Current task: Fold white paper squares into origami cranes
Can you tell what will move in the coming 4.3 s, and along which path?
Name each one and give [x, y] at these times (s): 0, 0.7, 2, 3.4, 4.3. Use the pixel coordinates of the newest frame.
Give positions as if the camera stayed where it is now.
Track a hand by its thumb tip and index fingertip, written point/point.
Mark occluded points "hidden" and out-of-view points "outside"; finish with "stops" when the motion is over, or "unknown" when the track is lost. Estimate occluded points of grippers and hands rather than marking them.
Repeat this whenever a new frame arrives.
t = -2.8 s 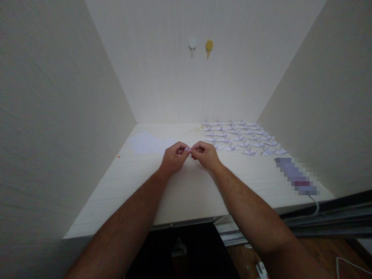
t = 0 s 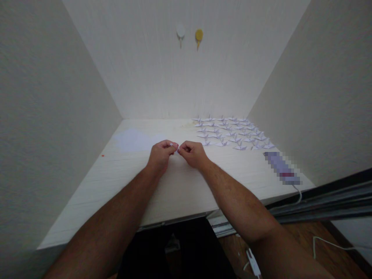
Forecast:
right hand: [178, 149]/[180, 153] [180, 147]/[182, 150] [184, 145]/[181, 143] [181, 148]/[181, 145] [184, 145]/[183, 143]

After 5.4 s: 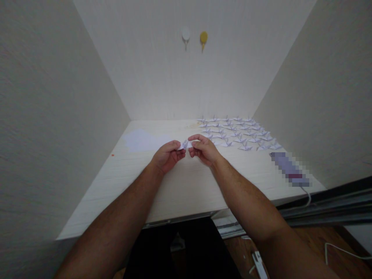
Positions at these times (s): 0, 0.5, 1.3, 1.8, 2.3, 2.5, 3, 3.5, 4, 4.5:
white origami crane: [186, 144] [188, 146] [186, 144] [184, 147] [185, 148] [185, 148] [184, 145] [185, 146] [184, 149] [183, 154]
left hand: [181, 145]/[180, 145] [183, 145]/[183, 147] [187, 146]/[184, 146] [183, 144]/[181, 144] [184, 144]/[182, 144] [186, 143]/[182, 143] [185, 146]/[180, 144] [186, 146]/[183, 146] [181, 145]/[181, 149] [181, 150]/[180, 153]
right hand: [191, 143]/[189, 140] [194, 143]/[195, 141] [188, 143]/[190, 145] [188, 145]/[188, 146] [187, 145]/[187, 146] [188, 145]/[187, 146] [187, 145]/[189, 149] [185, 148]/[188, 153] [188, 150]/[189, 153] [189, 155]/[190, 158]

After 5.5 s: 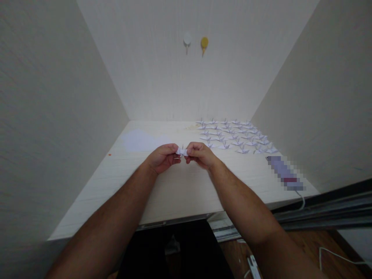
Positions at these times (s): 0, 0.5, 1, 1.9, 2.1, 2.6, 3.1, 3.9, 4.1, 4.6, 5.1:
white origami crane: [182, 152] [181, 146] [182, 145] [180, 139] [185, 141] [224, 150] [228, 154] stops
white paper square: [156, 143] [156, 143] [156, 143] [156, 143] [156, 143] [156, 143] [156, 143] [156, 143] [156, 143] [156, 143] [168, 146]
left hand: [179, 148]/[178, 151] [176, 143]/[173, 145] [176, 143]/[173, 146] [175, 140]/[172, 143] [180, 142]/[177, 145] [177, 141]/[179, 145] [178, 144]/[179, 146] [181, 146]/[179, 148] [179, 146]/[178, 148] [163, 147]/[162, 144] [167, 150]/[163, 149]
right hand: [187, 152]/[188, 154] [190, 144]/[190, 147] [191, 145]/[192, 148] [184, 146]/[191, 141] [188, 142]/[189, 145] [233, 151]/[232, 155] [235, 154]/[235, 157] [232, 150]/[230, 153] [197, 147]/[196, 149] [184, 147]/[182, 147] [184, 146]/[182, 147]

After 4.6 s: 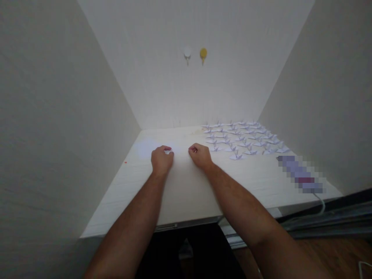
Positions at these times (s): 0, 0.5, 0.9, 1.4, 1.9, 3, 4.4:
white paper square: [173, 147] [175, 151] [180, 144] [181, 148] [180, 150] [183, 152] [182, 156]
left hand: [172, 152]/[171, 149] [175, 154]/[172, 154] [176, 145]/[174, 144] [176, 144]/[174, 146] unknown
right hand: [191, 150]/[189, 151] [190, 150]/[189, 151] [190, 144]/[191, 143] [188, 146]/[191, 151] [189, 145]/[192, 150] [180, 155]/[183, 151] [182, 152]/[183, 152]

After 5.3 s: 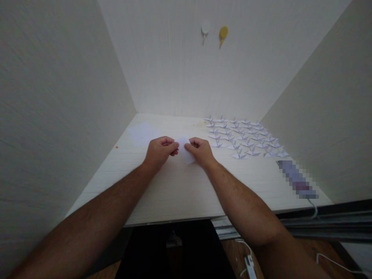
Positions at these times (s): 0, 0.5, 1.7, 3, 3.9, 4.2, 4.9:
white paper square: [184, 150] [184, 150] [182, 153] [186, 160] [187, 167] [194, 179] [195, 184]
left hand: [181, 144]/[176, 145] [180, 144]/[176, 146] [177, 146]/[175, 148] [180, 154]/[175, 154] [182, 162]/[177, 165] [189, 172]/[184, 174] [192, 176]/[186, 177]
right hand: [184, 145]/[185, 146] [184, 145]/[185, 146] [186, 146]/[189, 153] [194, 162]/[193, 165] [192, 167]/[192, 174] [194, 170]/[196, 178] [197, 167]/[198, 175]

